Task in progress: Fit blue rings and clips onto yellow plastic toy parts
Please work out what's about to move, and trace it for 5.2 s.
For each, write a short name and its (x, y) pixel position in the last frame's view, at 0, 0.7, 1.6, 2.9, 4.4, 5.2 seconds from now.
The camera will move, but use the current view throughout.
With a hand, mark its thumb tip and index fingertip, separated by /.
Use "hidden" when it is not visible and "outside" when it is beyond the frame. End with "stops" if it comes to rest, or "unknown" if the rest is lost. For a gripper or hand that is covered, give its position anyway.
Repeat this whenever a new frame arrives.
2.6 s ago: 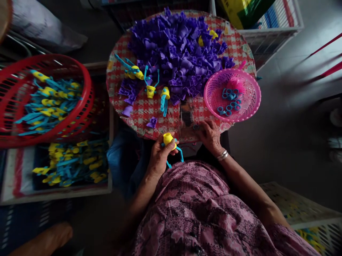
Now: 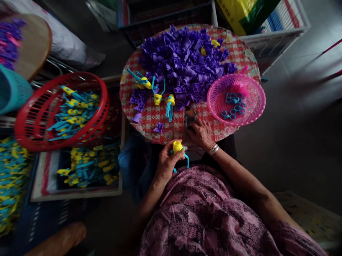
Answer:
yellow toy figure with blue arms: (178, 149) (173, 150) (176, 155) (175, 154) (197, 169) (186, 161)
small blue ring: hidden (173, 145) (176, 154) (175, 152) hidden (188, 156)
left hand: (185, 149)/(180, 142) (181, 152)/(176, 143) (184, 160)/(176, 150) (182, 159)/(179, 151) (204, 172)/(202, 166) (193, 167)/(190, 155)
right hand: (188, 130)/(189, 126) (177, 149)/(173, 140) (174, 163)/(170, 152) (170, 158)/(169, 152) (188, 151)/(186, 155) (189, 139)/(181, 149)

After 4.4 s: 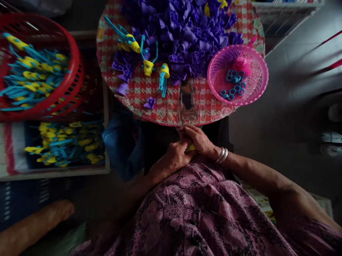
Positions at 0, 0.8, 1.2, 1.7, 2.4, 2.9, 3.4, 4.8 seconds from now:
yellow toy figure with blue arms: (191, 147) (181, 138) (180, 134) (178, 138) (176, 143) (175, 141) (180, 145) (178, 142)
small blue ring: hidden (182, 133) (180, 128) hidden hidden (175, 137) (181, 143) (178, 139)
left hand: (198, 150)/(196, 145) (188, 144)/(184, 133) (186, 139)/(184, 130) (190, 147)/(185, 141) (187, 144)/(183, 139) (186, 142)/(180, 138) (188, 145)/(184, 142) (194, 145)/(187, 144)
right hand: (183, 129)/(180, 133) (185, 116)/(175, 126) (188, 109)/(179, 118) (168, 142)/(177, 135) (173, 130)/(174, 130) (193, 108)/(185, 121) (172, 119)/(170, 130) (180, 117)/(175, 117)

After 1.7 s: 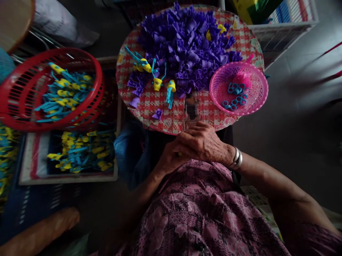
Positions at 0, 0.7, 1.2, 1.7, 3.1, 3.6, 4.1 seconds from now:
yellow toy figure with blue arms: (183, 146) (180, 151) (180, 149) (185, 153) (182, 150) (197, 164) (199, 163)
small blue ring: hidden hidden (180, 145) (186, 151) (183, 147) hidden hidden
left hand: (194, 155)/(189, 149) (191, 152)/(188, 147) (190, 150)/(185, 146) (193, 153)/(189, 150) (198, 153)/(191, 152) (201, 166)/(200, 162) (200, 166)/(202, 157)
right hand: (174, 150)/(182, 143) (178, 139)/(179, 138) (196, 119)/(189, 130) (178, 128)/(176, 138) (184, 127)/(180, 127) (187, 152)/(180, 152) (189, 142)/(185, 146)

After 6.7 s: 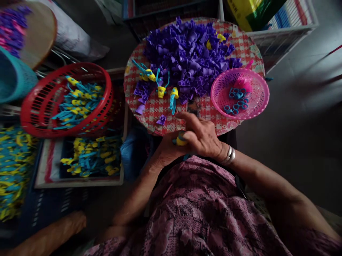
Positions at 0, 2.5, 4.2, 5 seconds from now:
yellow toy figure with blue arms: (181, 140) (197, 118) (172, 124) (179, 125)
small blue ring: (182, 137) hidden hidden (179, 118)
left hand: (194, 146)/(189, 144) (183, 109)/(189, 114) (179, 116)/(178, 111) (182, 133)/(178, 114)
right hand: (180, 131)/(174, 123) (189, 109)/(191, 116) (177, 137)/(168, 116) (195, 135)/(193, 123)

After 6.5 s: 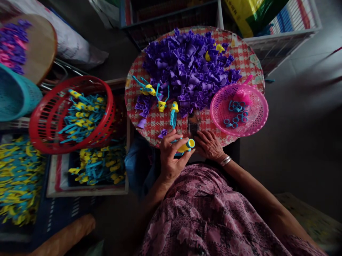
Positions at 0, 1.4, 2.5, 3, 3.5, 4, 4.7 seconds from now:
small blue ring: (191, 144) (182, 146) hidden hidden hidden hidden hidden
yellow toy figure with blue arms: (161, 105) (161, 105) (161, 105) (161, 105) (157, 126) (179, 149) (183, 153)
left hand: (193, 149)/(188, 141) (191, 149)/(186, 139) (133, 126)/(136, 129) (164, 107)/(159, 104) (153, 124)/(149, 120) (187, 148)/(184, 142) (194, 153)/(191, 149)
right hand: (197, 148)/(194, 138) (197, 147)/(194, 138) (199, 146)/(194, 138) (197, 146)/(193, 138) (196, 148)/(192, 141) (229, 109)/(226, 107) (206, 130)/(204, 123)

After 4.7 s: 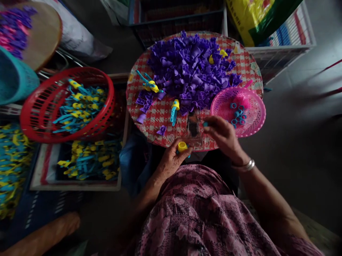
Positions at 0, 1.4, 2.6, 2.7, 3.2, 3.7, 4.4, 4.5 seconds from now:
yellow toy figure with blue arms: (182, 148) (186, 150) (186, 155) stops
small blue ring: (205, 124) (188, 145) (186, 149) stops
left hand: (193, 149)/(190, 145) (198, 155)/(195, 147) unknown
right hand: (207, 126)/(205, 120) (186, 151)/(183, 145) (187, 152)/(179, 151) (185, 152)/(180, 150) (188, 152)/(179, 144) (183, 152)/(181, 150) stops

